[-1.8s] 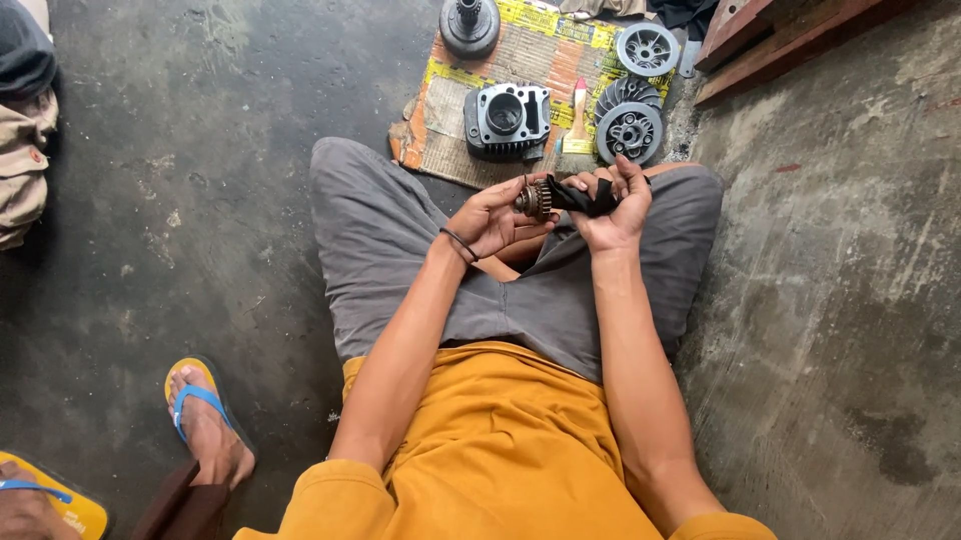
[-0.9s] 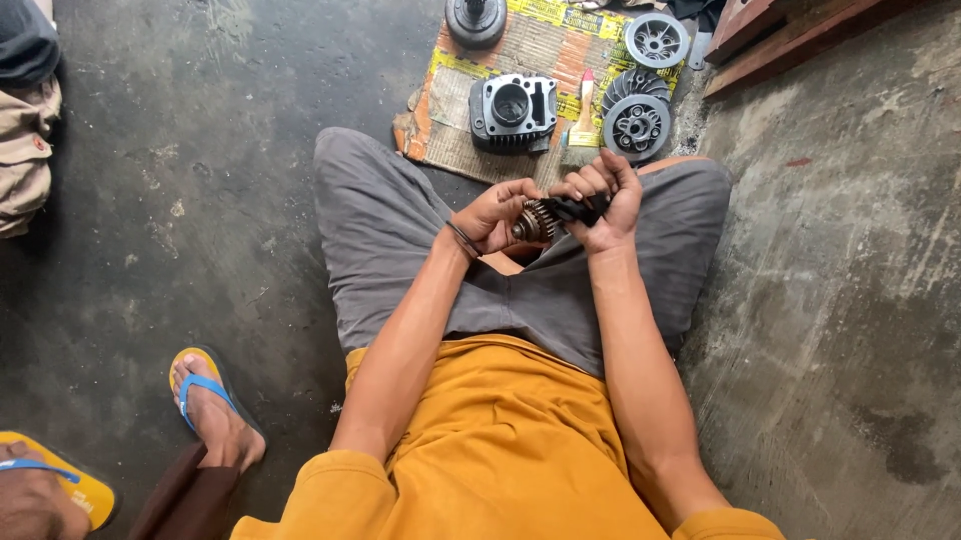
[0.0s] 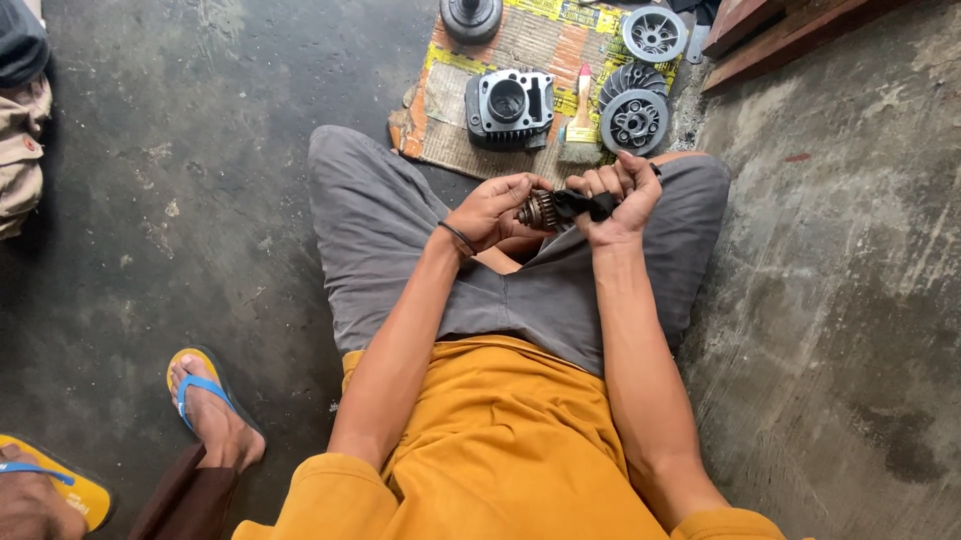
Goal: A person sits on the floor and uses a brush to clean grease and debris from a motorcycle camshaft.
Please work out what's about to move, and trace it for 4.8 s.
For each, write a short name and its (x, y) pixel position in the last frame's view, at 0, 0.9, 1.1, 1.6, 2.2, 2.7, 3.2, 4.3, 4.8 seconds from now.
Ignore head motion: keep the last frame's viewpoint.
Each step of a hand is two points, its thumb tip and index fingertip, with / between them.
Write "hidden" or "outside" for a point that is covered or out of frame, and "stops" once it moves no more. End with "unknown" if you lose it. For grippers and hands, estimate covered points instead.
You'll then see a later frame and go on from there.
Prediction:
metal shaft with gear: (566, 204) (563, 210) (560, 202) (544, 198) (512, 160) (516, 171) (531, 198) (524, 184) (511, 162)
black cleaning rag: (584, 206) (581, 210) (577, 203) (576, 198) (571, 166) (559, 164) (583, 167) (545, 176) (539, 192)
left hand: (527, 176)/(549, 186) (531, 188)/(544, 189) (522, 172)/(544, 185) (504, 156)/(517, 185) (477, 165)/(474, 165) (473, 147)/(471, 174) (529, 187)/(525, 211) (517, 170)/(530, 160) (479, 140)/(519, 149)
right hand: (629, 155)/(638, 193) (624, 160)/(635, 196) (619, 161)/(628, 196) (640, 139)/(625, 186) (590, 157)/(609, 140) (583, 137)/(579, 146) (577, 148)/(589, 151) (543, 139)/(556, 139) (514, 173)/(523, 169)

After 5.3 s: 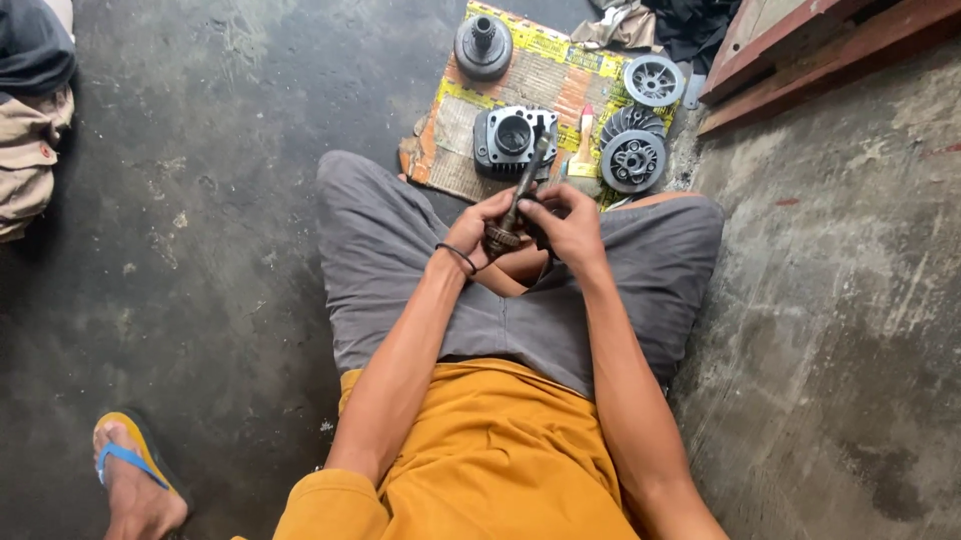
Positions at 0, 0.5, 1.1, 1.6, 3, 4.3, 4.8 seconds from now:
metal shaft with gear: (521, 192) (522, 216) (521, 203) stops
left hand: (511, 192)/(523, 181) (517, 205)/(529, 200) (508, 201)/(517, 189) stops
right hand: (518, 207)/(533, 200) (550, 177)/(556, 185) (520, 215)/(530, 215) (522, 192)/(527, 196) (519, 206)/(525, 207) (519, 220)/(525, 215) (520, 214)/(528, 214)

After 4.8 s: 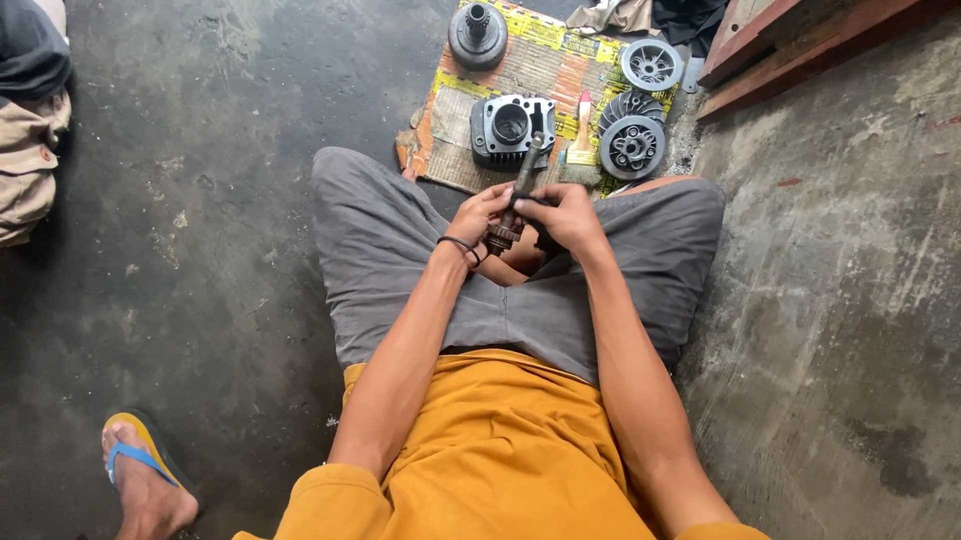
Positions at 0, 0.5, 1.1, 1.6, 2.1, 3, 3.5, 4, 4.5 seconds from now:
black cleaning rag: (544, 228) (549, 204) (538, 224) (542, 227) (539, 222) (542, 213) (539, 214) (563, 193) (568, 180)
left hand: (511, 189)/(517, 184) (521, 193)/(524, 194) (514, 187)/(514, 197) (503, 187)/(508, 191) (513, 183)/(516, 187) (510, 188)/(517, 191) (511, 181)/(517, 191) (536, 200)/(530, 219) (529, 207)/(527, 204)
right hand: (518, 206)/(526, 205) (546, 171)/(552, 173) (522, 202)/(526, 201) (518, 210)/(521, 207) (521, 197)/(528, 197) (521, 186)/(529, 189) (519, 188)/(528, 190) (568, 159)/(577, 160) (573, 157)/(573, 159)

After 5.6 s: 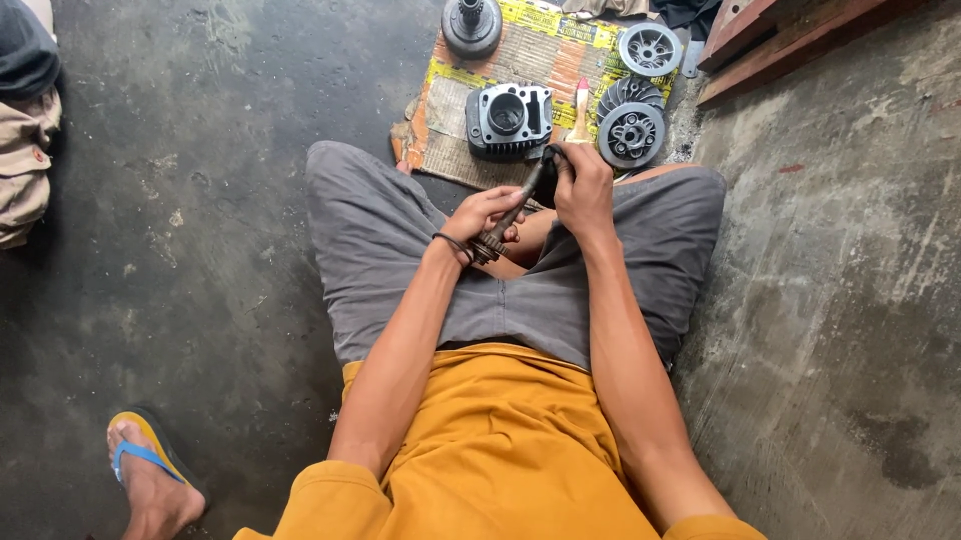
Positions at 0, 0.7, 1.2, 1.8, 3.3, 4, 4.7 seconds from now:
black cleaning rag: (550, 180) (555, 198) (569, 209) (574, 214) (566, 197) stops
right hand: (559, 153)/(548, 145) (570, 158)/(565, 162) (574, 171)/(570, 165) (572, 180)/(569, 175) (560, 173)/(564, 168) (569, 168)/(579, 168) (544, 175)/(553, 169)

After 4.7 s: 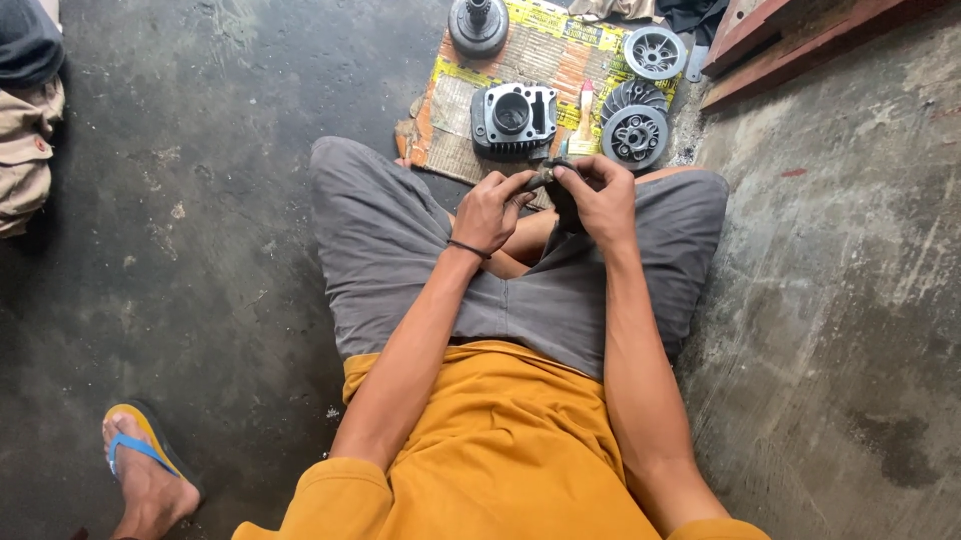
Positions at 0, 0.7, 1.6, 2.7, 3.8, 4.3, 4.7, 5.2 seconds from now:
metal shaft with gear: (515, 192) (517, 192) (512, 195) (515, 199) (518, 202) (522, 208) stops
black cleaning rag: (566, 199) (578, 207) (583, 204) (584, 210) (584, 208) (581, 206) (563, 193) (554, 196)
right hand: (550, 173)/(559, 167) (566, 172)/(581, 165) (573, 191)/(566, 178) (572, 194)/(573, 183) (572, 193)/(572, 182) (568, 184)/(569, 172) (537, 173)/(542, 164) (548, 173)/(550, 163)

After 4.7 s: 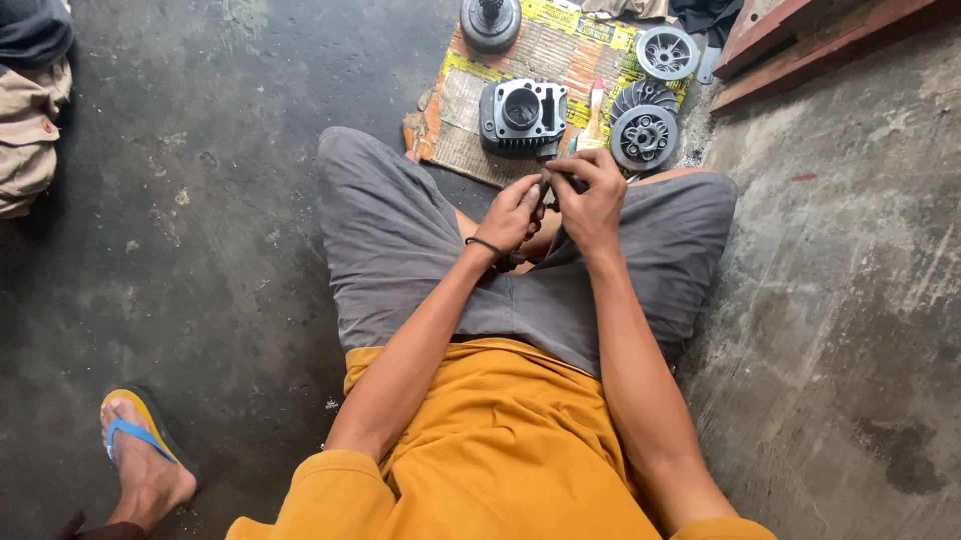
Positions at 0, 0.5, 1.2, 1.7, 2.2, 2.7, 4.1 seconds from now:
left hand: (532, 188)/(547, 178) (526, 180)/(543, 176) (529, 175)/(537, 177) (555, 205)/(551, 187) (547, 200)/(543, 184) (546, 195)/(556, 193) (537, 184)/(546, 197)
right hand: (544, 172)/(549, 162) (555, 172)/(557, 161) (552, 163)/(555, 160) (570, 161)/(571, 161) (564, 161)/(566, 159) (555, 169)/(563, 170) (561, 168)/(555, 173)

